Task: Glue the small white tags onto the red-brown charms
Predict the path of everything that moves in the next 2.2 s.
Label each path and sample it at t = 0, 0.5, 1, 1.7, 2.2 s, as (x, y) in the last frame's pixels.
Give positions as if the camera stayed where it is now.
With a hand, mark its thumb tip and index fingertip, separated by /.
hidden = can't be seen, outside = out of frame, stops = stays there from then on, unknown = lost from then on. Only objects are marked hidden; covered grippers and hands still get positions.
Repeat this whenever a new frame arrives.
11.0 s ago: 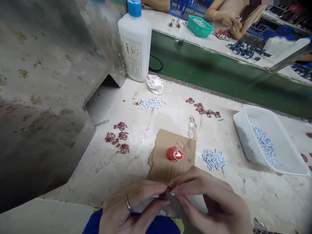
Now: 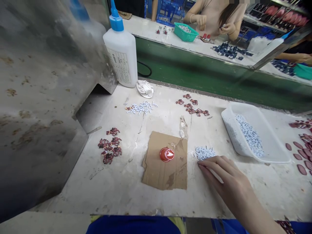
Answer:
small white tag: hidden (196, 175) (198, 177) (181, 162) (174, 155)
right hand: (205, 167)/(198, 168) (200, 179)/(200, 180) (200, 180)/(201, 182) (190, 166)/(184, 168) (180, 157)/(175, 161)

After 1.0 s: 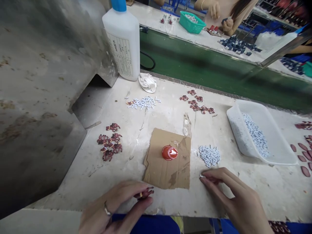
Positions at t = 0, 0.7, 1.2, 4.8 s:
red-brown charm: hidden (150, 189) (151, 188) (203, 97)
small white tag: (201, 176) (185, 161) (177, 154) hidden
right hand: (203, 179)/(204, 181) (193, 165)/(188, 168) (184, 156)/(178, 160) (200, 161)/(191, 162)

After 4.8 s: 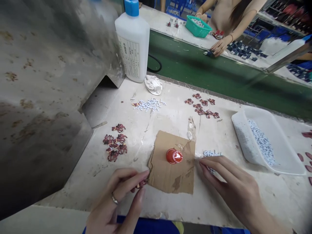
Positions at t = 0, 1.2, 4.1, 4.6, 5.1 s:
red-brown charm: hidden (161, 189) (212, 105) stops
small white tag: (200, 162) (183, 156) hidden hidden hidden
small white tag: hidden hidden hidden (208, 173) (197, 167)
right hand: (205, 166)/(196, 166) (192, 160)/(181, 162) (216, 179)/(212, 176) (216, 185)/(204, 175) (203, 170)/(200, 174)

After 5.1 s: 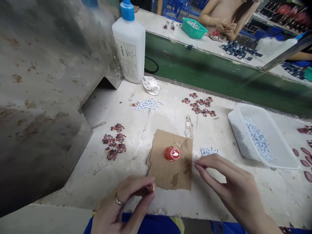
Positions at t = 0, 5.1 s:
red-brown charm: (151, 189) (192, 112)
right hand: (199, 167)/(197, 170) (205, 138)/(201, 139)

